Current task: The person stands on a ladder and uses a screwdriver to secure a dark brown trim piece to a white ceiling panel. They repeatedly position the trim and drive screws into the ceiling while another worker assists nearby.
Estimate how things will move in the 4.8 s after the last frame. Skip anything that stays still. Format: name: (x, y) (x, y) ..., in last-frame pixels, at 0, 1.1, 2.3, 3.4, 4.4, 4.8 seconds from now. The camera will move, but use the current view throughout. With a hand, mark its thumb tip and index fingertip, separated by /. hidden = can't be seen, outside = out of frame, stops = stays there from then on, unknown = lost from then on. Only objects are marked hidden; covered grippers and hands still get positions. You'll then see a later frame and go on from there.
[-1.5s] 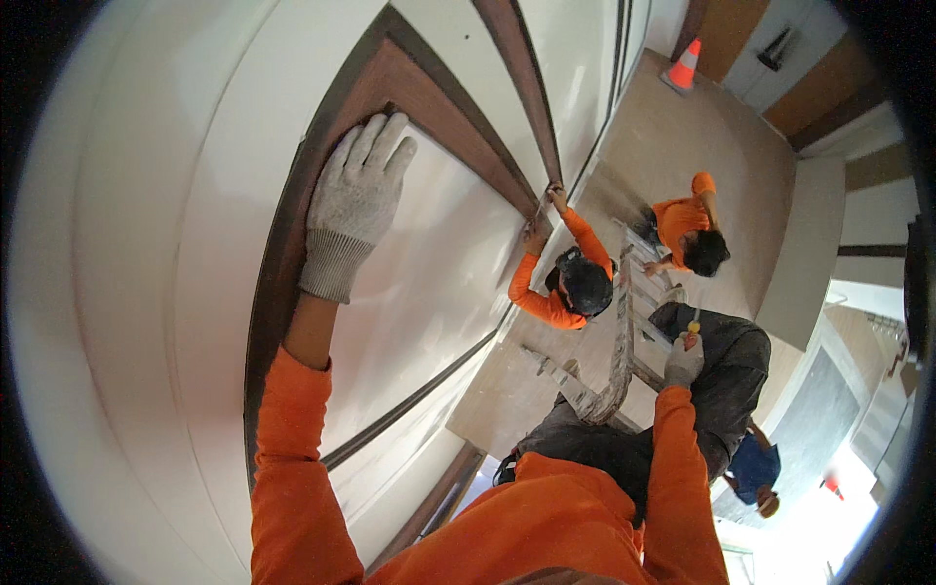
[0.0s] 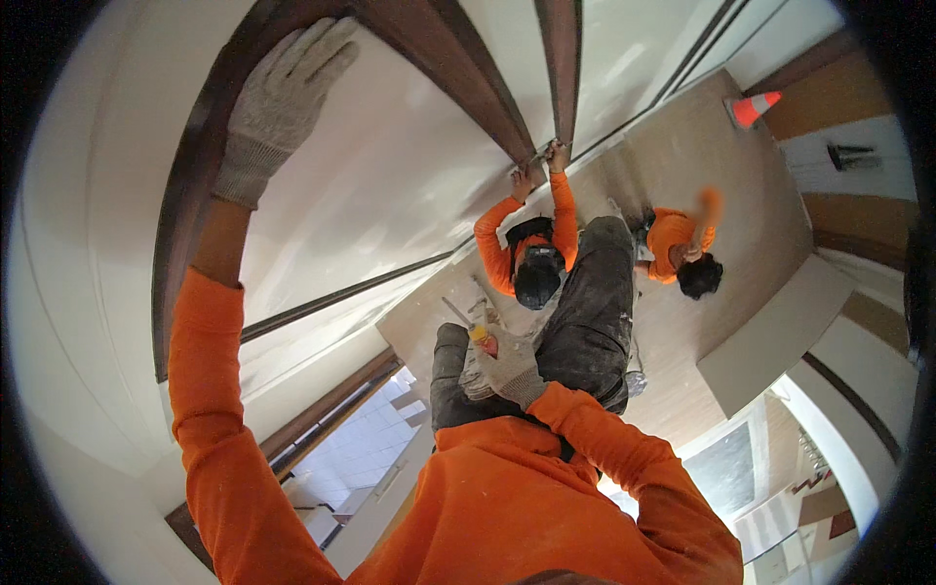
screwdriver with red and yellow handle: (478, 335) (526, 176) (539, 120) (539, 115) (531, 119) (524, 121)
dark brown wooden trim frame: (417, 37) (441, 53) (374, 24) (427, 13) (429, 26) (434, 29)
left hand: (320, 83)/(353, 45) (383, 73)/(407, 35) (416, 80)/(443, 68) (388, 63)/(406, 24) (384, 50)/(412, 5) (382, 50)/(412, 6)
right hand: (479, 348)/(486, 340) (519, 189)/(520, 196) (524, 134)/(526, 137) (525, 126)/(527, 129) (514, 132)/(517, 137) (508, 134)/(510, 135)

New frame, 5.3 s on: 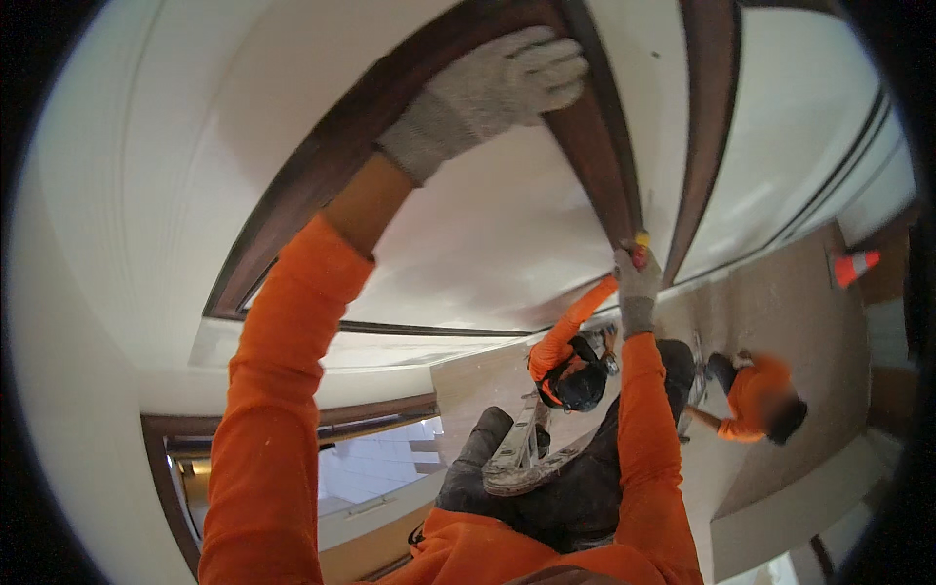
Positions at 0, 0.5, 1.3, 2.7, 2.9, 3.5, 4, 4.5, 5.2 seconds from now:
screwdriver with red and yellow handle: (641, 243) (665, 244) (672, 221) (568, 174) (568, 172) (559, 180) (564, 177) (564, 168) (579, 169)
dark brown wooden trim frame: (588, 129) (597, 128) (585, 130) (573, 96) (578, 98) (564, 99) (570, 117) (577, 117) (579, 115)
left hand: (537, 116)/(574, 86) (582, 84)/(594, 75) (556, 103)/(584, 79) (519, 158)/(546, 133) (518, 149)/(549, 135) (503, 147)/(535, 136) (506, 145)/(527, 133) (497, 136)/(530, 129) (509, 126)/(539, 118)
right hand: (619, 253)/(624, 247) (637, 249)/(644, 239) (641, 222)/(648, 211) (557, 188)/(571, 167) (553, 189)/(567, 167) (540, 199)/(552, 168) (542, 197)/(552, 170) (544, 193)/(556, 166) (569, 182)/(584, 168)

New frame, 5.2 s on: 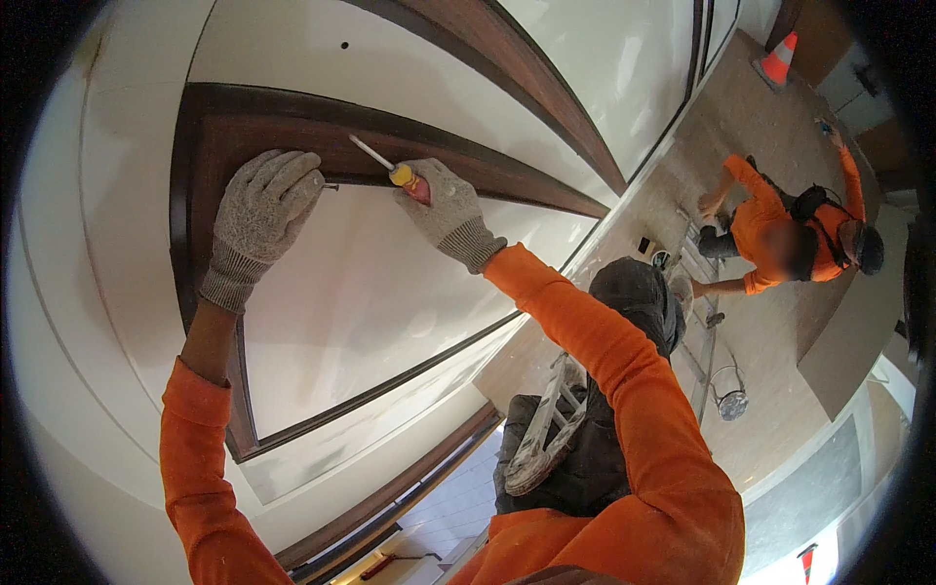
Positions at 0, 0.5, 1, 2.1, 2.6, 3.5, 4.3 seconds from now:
screwdriver with red and yellow handle: (401, 175) (405, 176) (420, 183) (467, 147) (671, 70) (672, 28) outside
blue tape measure: (826, 129) (826, 129) (826, 129) (826, 129) (826, 129) (649, 41) outside
left hand: (304, 198)/(315, 176) (306, 197)/(317, 172) (304, 195)/(316, 170) (309, 188)/(316, 166) (309, 183)/(315, 161) (303, 189)/(312, 165) (314, 184)/(325, 158)
right hand: (399, 194)/(406, 171) (400, 196)/(410, 172) (419, 199)/(424, 175) (463, 155)/(473, 133) (658, 63)/(668, 45) (654, 21)/(660, 15) outside

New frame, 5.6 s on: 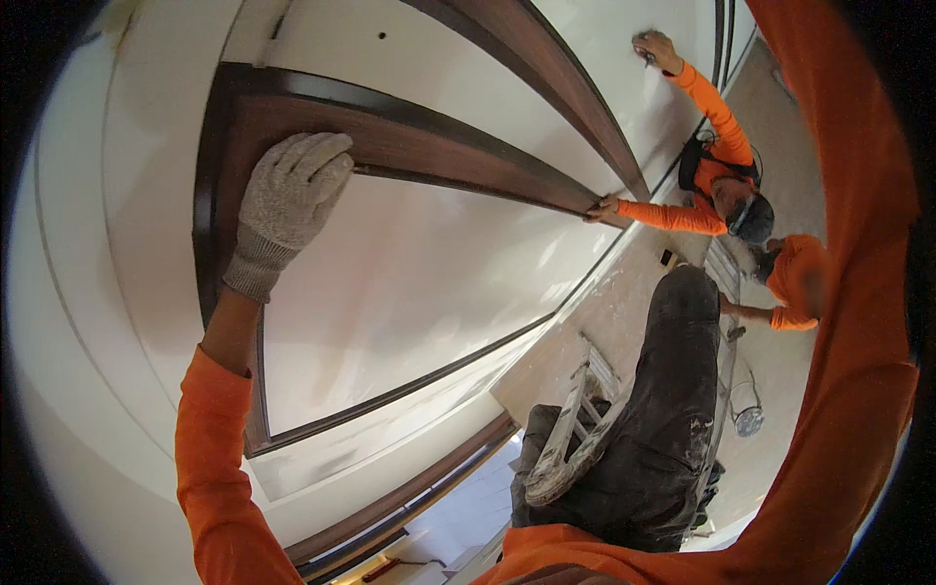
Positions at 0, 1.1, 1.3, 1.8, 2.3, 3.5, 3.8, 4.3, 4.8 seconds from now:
screwdriver with red and yellow handle: hidden hidden (616, 26) (656, 191) (657, 191) (657, 193) (675, 194) (698, 204) (711, 187)
blue tape measure: hidden hidden (641, 39) (678, 203) (668, 204) (669, 207) (691, 214) (701, 254) (652, 140)

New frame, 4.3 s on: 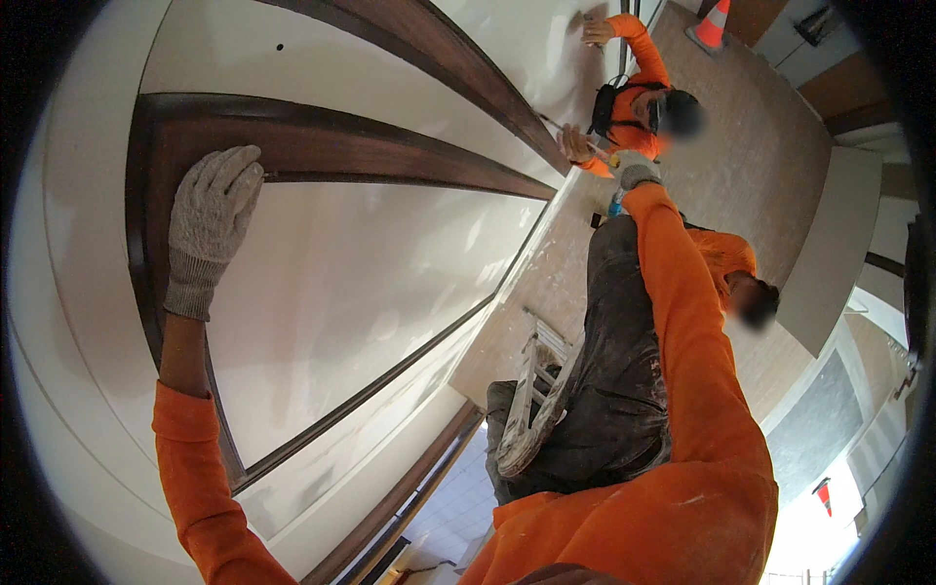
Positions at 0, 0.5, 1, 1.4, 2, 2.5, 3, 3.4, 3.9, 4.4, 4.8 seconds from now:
screwdriver with red and yellow handle: (614, 159) (624, 140) (371, 160) (301, 200) (304, 173) (297, 171) (487, 161) (500, 185) (513, 209) (364, 216) (330, 194)
dark brown wooden trim frame: (300, 142) (297, 142) (295, 133) (301, 137) (279, 132) (277, 131) (295, 138) stops
blue tape measure: (616, 199) (555, 100) stops
right hand: (609, 162)/(615, 161) (616, 144)/(621, 144) (352, 167)/(356, 145) (283, 210)/(289, 183) (279, 188)/(283, 173) (269, 186)/(280, 166) (475, 165)/(485, 153) (499, 167)/(504, 157) (500, 198)/(512, 193) (353, 248)/(362, 225) (312, 209)/(314, 177)

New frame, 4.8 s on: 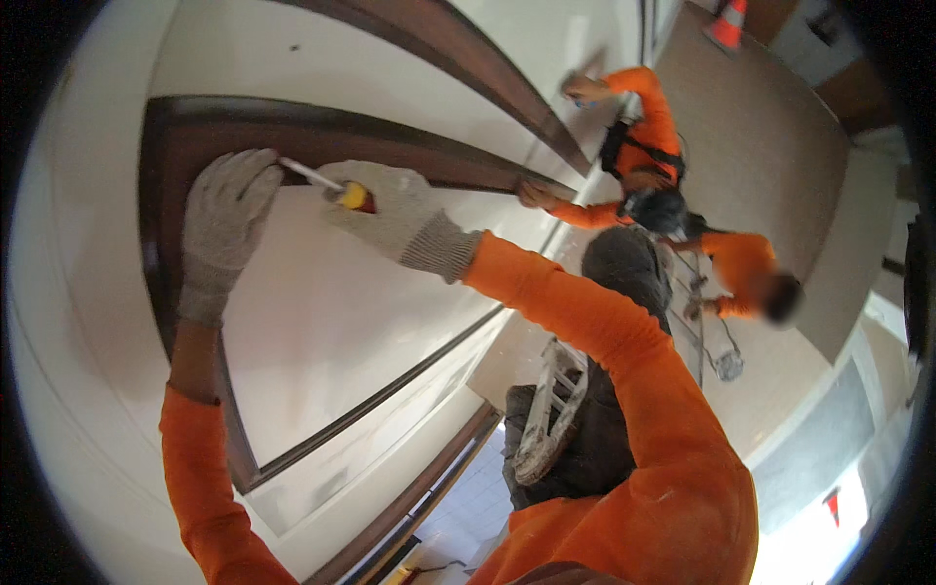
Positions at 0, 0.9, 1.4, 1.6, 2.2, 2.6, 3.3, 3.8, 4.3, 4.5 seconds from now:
screwdriver with red and yellow handle: (351, 195) (330, 158) (330, 147) (340, 157) (308, 159) (238, 111) (207, 126) (188, 136) (207, 97) hidden
dark brown wooden trim frame: (314, 142) (286, 127) (282, 155) (276, 174) (282, 198) (300, 196) (325, 182) (313, 189) (287, 195) (296, 192)
left hand: (264, 193)/(274, 168) (279, 186)/(281, 161) (258, 183)/(267, 149) (238, 187)/(250, 159) (253, 181)/(242, 145) (265, 178)/(234, 134) (292, 165)/(274, 128) (279, 169)/(261, 136) (237, 170)/(198, 140) (250, 163)/(199, 134)
right hand: (332, 210)/(335, 177) (305, 184)/(306, 165) (299, 171)/(307, 158) (305, 187)/(314, 174) (277, 174)/(279, 163) (207, 129)/(205, 113) (153, 160)/(158, 125) (149, 163)/(155, 123) (185, 122)/(197, 91) (185, 123)/(214, 105)

